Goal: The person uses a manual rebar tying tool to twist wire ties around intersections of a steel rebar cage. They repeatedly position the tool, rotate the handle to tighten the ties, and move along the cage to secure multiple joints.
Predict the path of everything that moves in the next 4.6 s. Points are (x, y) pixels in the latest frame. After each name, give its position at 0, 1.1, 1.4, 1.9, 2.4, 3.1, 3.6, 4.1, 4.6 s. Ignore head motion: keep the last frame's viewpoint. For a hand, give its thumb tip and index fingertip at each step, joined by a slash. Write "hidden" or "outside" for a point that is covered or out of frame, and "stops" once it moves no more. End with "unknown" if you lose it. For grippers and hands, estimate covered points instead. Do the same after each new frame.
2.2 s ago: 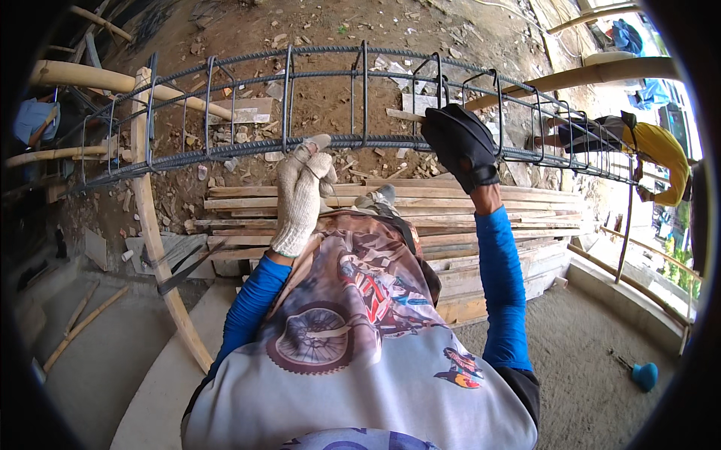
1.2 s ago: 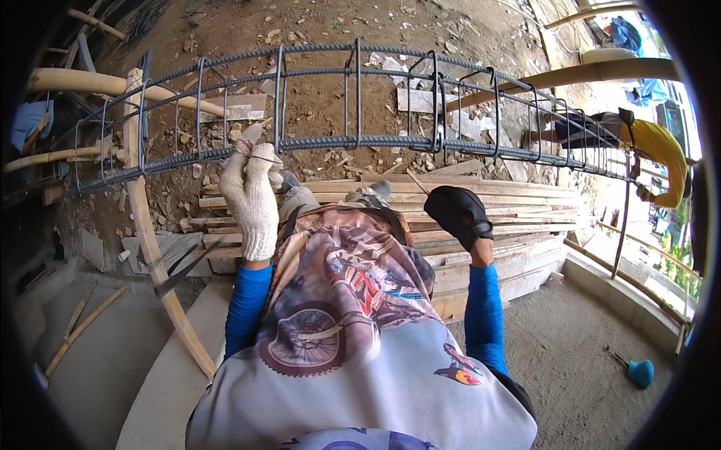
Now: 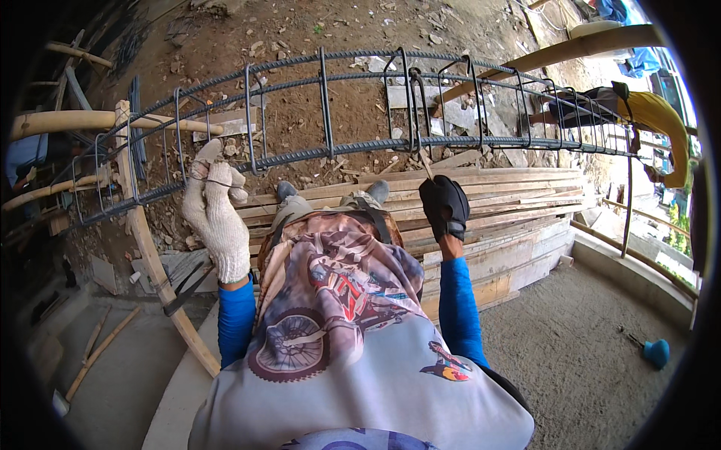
short wooden stick: (426, 165) (358, 172) (364, 175) hidden hidden hidden hidden (365, 283) (368, 272)
thin tie wire: (220, 183) (221, 192) (212, 196) (236, 196) (274, 130) (334, 152) (286, 157) (318, 205) (339, 234)
left hand: (219, 161)/(215, 144) (217, 172)/(213, 154) (209, 176)/(204, 158) (228, 175)/(224, 155) (280, 113)/(285, 63) (346, 141)/(358, 131) (296, 144)/(305, 140) (318, 198)/(313, 195) (339, 248)/(330, 233)
right hand: (428, 182)/(435, 189) (380, 193)/(382, 176) (387, 187)/(387, 174) (366, 167)/(375, 166) (271, 276)/(285, 268) (256, 314)/(259, 305) (277, 317)/(274, 309) (427, 241)/(425, 231) (445, 269)/(447, 259)

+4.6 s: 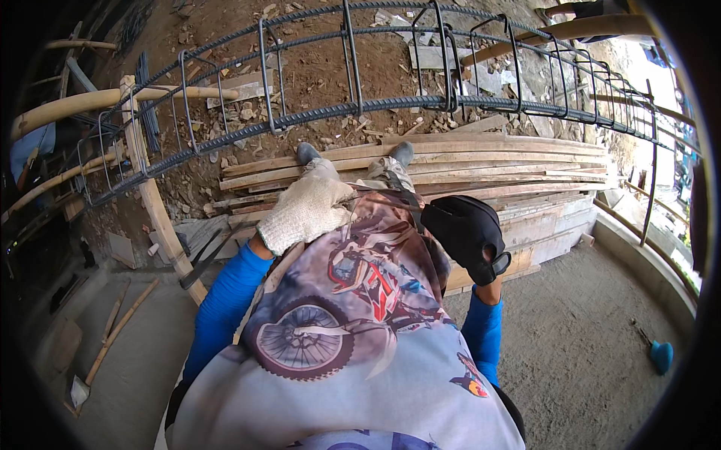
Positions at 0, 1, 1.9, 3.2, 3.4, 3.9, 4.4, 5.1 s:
short wooden stick: (374, 251) (381, 227) (357, 254) stops
thin tie wire: (350, 202) hidden (345, 152) (338, 190) (341, 172) (350, 124) (354, 125) (361, 126)
left hand: (350, 218)/(340, 201) (360, 219)/(340, 210) (335, 149)/(331, 122) (330, 169)/(342, 169) (325, 150)/(335, 158) (354, 133)/(360, 130) (360, 131)/(371, 138) (357, 129)/(367, 134)
right hand: (463, 245)/(466, 234) (413, 264)/(407, 246) (351, 195)/(352, 163) (349, 212)/(345, 191) (363, 165)/(367, 131) (351, 103)/(349, 71) (362, 110)/(338, 99) (376, 113)/(359, 91)

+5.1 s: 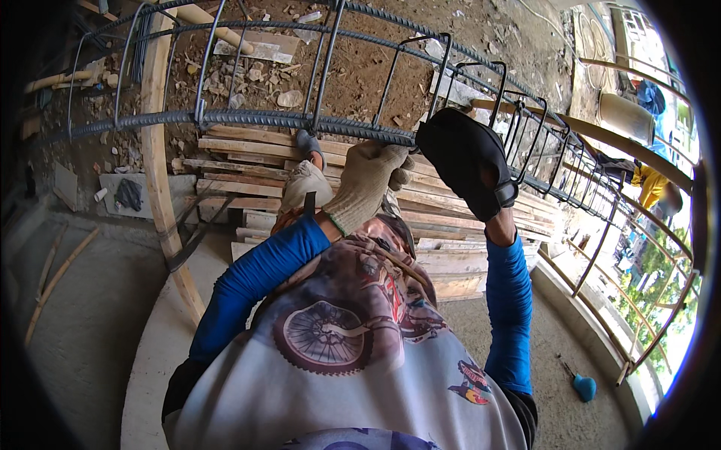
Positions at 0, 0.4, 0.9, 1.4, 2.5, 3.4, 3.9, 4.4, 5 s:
thin tie wire: (412, 148) (411, 147) (408, 142) (409, 145) (393, 147) (383, 144) stops
left hand: (403, 148)/(407, 154) (401, 149)/(403, 169) (402, 146)/(401, 166) (401, 151)/(395, 174) (384, 149)/(370, 170) (376, 137)/(366, 163) (376, 146)/(365, 169) (384, 150)/(369, 168) (365, 151)/(373, 141)
right hand: (436, 147)/(433, 124) (423, 152)/(424, 140) (417, 145)/(421, 141) (411, 173)/(410, 157) (393, 176)/(393, 168) (382, 167)/(378, 165) (382, 175)/(382, 163) (379, 177)/(379, 168) (393, 173)/(390, 166)

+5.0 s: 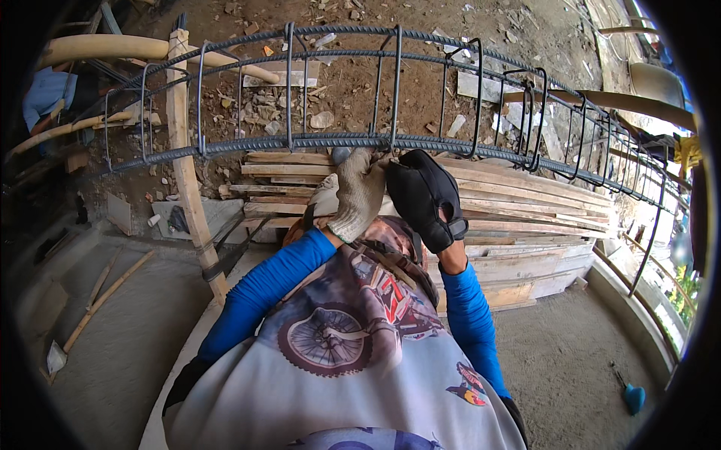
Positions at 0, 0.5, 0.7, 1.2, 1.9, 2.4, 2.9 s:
thin tie wire: (392, 154) (402, 151) (404, 151) (394, 156) (382, 159) (377, 160) (375, 159)
left hand: (377, 161)/(384, 150) (404, 157)/(401, 157) (404, 158)/(402, 158) (387, 165)/(388, 161) (383, 164)/(376, 163) (377, 167)/(372, 160) (379, 163)/(375, 154)
right hand: (400, 179)/(397, 172) (411, 178)/(406, 169) (413, 185)/(408, 175) (394, 184)/(395, 172) (388, 181)/(385, 169) (381, 171)/(379, 166) (380, 166)/(375, 158)

